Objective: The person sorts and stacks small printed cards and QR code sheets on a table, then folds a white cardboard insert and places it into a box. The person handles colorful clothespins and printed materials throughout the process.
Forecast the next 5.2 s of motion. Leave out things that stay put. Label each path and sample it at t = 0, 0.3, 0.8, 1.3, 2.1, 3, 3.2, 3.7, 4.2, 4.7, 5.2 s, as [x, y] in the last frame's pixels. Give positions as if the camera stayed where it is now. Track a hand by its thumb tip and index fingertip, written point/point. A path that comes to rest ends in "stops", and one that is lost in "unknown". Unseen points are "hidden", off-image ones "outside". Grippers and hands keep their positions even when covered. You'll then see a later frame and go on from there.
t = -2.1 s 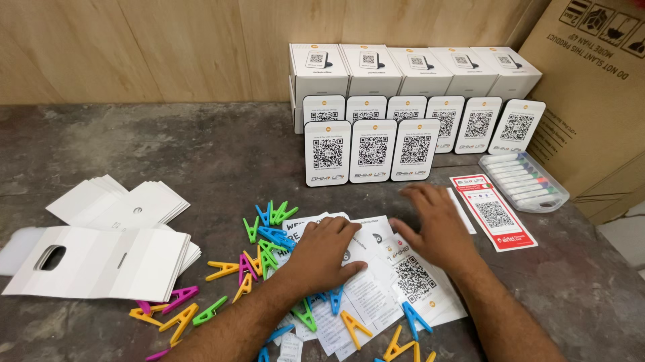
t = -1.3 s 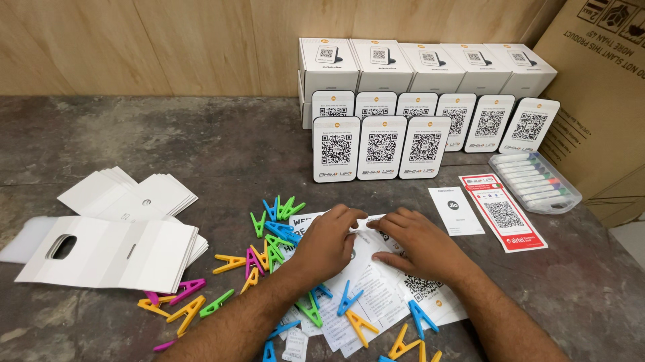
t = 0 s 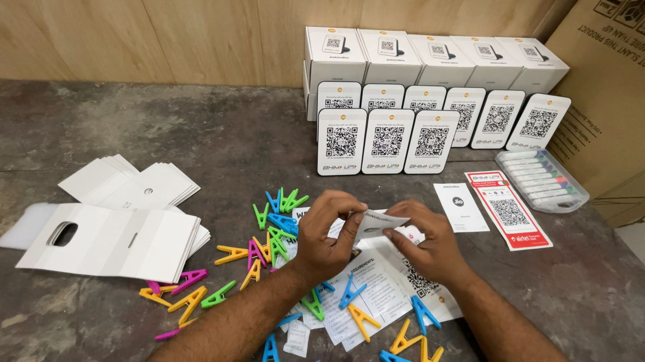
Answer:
white Jio booklet: [379, 222] [383, 238] [382, 227] [389, 222] [386, 213] [374, 225] [366, 214] [374, 216] [436, 182] [461, 204] [455, 209]
left hand: [360, 213]/[360, 207] [356, 223]/[358, 193] [367, 224]/[367, 211] [357, 222]/[356, 218] [364, 221]/[358, 216] [366, 218]/[366, 209] [358, 213]/[352, 200] [367, 217]/[361, 210] [354, 213]/[354, 188] [362, 227]/[366, 211] [363, 230]/[367, 218]
right hand: [387, 236]/[388, 224] [397, 225]/[397, 212] [392, 233]/[393, 203] [402, 228]/[403, 199] [395, 230]/[397, 189] [403, 219]/[414, 212] [392, 234]/[399, 220] [383, 244]/[386, 208] [429, 200]/[448, 182] [474, 208]/[483, 197] [467, 216]/[480, 202]

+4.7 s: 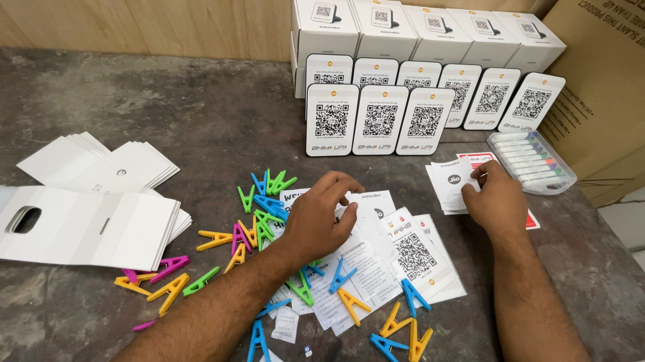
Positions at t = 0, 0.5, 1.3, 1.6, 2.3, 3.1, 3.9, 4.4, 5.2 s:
white Jio booklet: hidden hidden hidden hidden [368, 218] [390, 213] [372, 204] [389, 200] [381, 217]
left hand: [355, 208]/[359, 191] [356, 211]/[360, 199] [358, 220]/[361, 206] [359, 226]/[362, 209] [358, 236]/[351, 196] [357, 227]/[355, 197] [352, 207]/[355, 199] [364, 220]/[356, 173] [362, 217]/[365, 186]
right hand: [468, 188]/[477, 177] [460, 197]/[473, 183] [466, 197]/[470, 184] [466, 196]/[471, 184] [375, 243]/[382, 217] [400, 196]/[405, 181] [382, 221]/[387, 220] [406, 187]/[404, 194] [385, 225]/[379, 192]

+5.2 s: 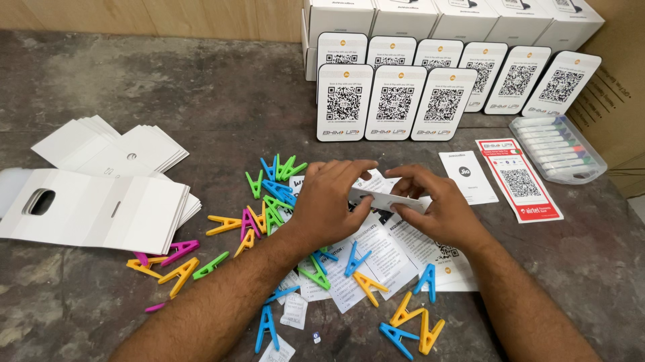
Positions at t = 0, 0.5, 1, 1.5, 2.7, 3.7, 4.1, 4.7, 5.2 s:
white Jio booklet: [388, 201] [409, 197] [390, 183] [383, 190] [379, 184] [379, 187] [406, 171] [457, 171] [457, 171]
left hand: [368, 201]/[372, 169] [372, 204]/[375, 188] [371, 201]/[365, 151] [364, 196]/[367, 168] [372, 193]/[367, 179] [374, 197]/[367, 199] [368, 189]/[366, 184] [372, 194]/[370, 191] [370, 198]/[369, 194]
right hand: [392, 210]/[386, 176] [403, 197]/[411, 162] [401, 202]/[408, 166] [402, 201]/[402, 166] [394, 200]/[407, 162] [377, 224]/[391, 183] [406, 197]/[417, 171] [455, 178]/[472, 163] [443, 183]/[468, 170]

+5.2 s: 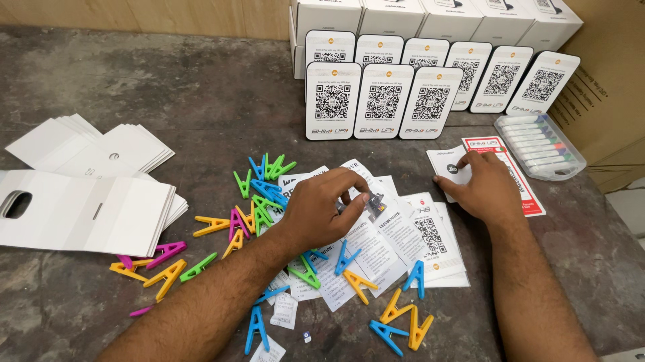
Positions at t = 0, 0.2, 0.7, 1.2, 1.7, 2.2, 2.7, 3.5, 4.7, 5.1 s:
white BHIM UPI QR code sheet: [429, 237] [429, 237] [429, 237] [429, 237] [429, 237] [429, 237] [429, 237] [410, 280] [427, 281] [428, 279]
printed hiring flyer: [363, 236] [363, 236] [363, 236] [363, 236] [363, 236] [361, 239] [344, 251] [335, 262] stops
left hand: [365, 198]/[363, 194] [365, 199]/[364, 195] [363, 198]/[362, 191] [354, 185]/[351, 170] [348, 208]/[342, 169] [352, 213]/[346, 164] [337, 215]/[345, 192] [342, 215]/[350, 191] stops
right hand: [436, 182]/[461, 169] [437, 181]/[468, 157] [438, 184]/[466, 155] [405, 189]/[422, 161] [379, 230]/[378, 182] [385, 218]/[381, 182] [401, 222]/[408, 202] [400, 273]/[376, 228] [427, 272]/[419, 226] [424, 272]/[416, 227]

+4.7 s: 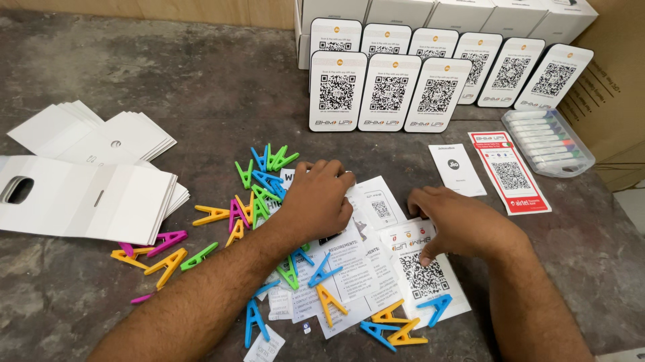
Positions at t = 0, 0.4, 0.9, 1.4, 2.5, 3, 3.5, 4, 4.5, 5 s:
white BHIM UPI QR code sheet: [423, 274] [424, 271] [421, 270] [422, 262] [404, 188] [354, 163] [334, 153] [347, 168] [351, 186] [445, 162]
white BHIM UPI QR code sheet: hidden hidden hidden [427, 267] [415, 182] [374, 155] [354, 146] [357, 158] [338, 169] [348, 195]
left hand: [342, 203]/[349, 183] [342, 203]/[349, 182] [343, 204]/[350, 182] [343, 203]/[350, 183] [363, 207]/[371, 155] [348, 165]/[344, 156] [332, 152]/[328, 149] [342, 164]/[330, 138] [355, 165]/[339, 155] [334, 151]/[333, 136]
right hand: [424, 265]/[418, 219] [421, 265]/[415, 219] [419, 263]/[414, 219] [417, 257]/[410, 224] [416, 186]/[444, 135] [393, 224]/[396, 156] [371, 227]/[383, 192] [397, 174]/[404, 166] [397, 182]/[405, 169] [481, 139]/[480, 138]

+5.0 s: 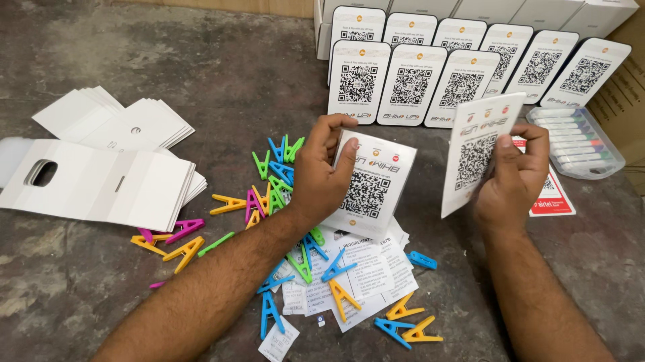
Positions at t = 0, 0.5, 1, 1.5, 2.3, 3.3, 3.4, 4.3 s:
white BHIM UPI QR code sheet: [476, 157] [452, 141] [525, 117] [434, 157] [400, 167] [397, 176] [392, 179] [398, 171]
white BHIM UPI QR code sheet: [367, 189] [389, 168] [372, 97] [409, 165] [396, 162] [399, 170] [395, 173] [398, 168]
left hand: [354, 143]/[354, 127] [358, 164]/[360, 162] [346, 132]/[340, 138] [396, 198]/[394, 181] [381, 175]/[383, 154] [384, 167]/[385, 148] [383, 167]/[387, 148] [375, 190]/[380, 167]
right hand: [509, 135]/[508, 133] [473, 142]/[483, 132] [514, 143]/[513, 121] [440, 168]/[437, 150] [416, 175]/[417, 158] [410, 181]/[414, 154] [409, 181]/[408, 171] [414, 181]/[412, 164]

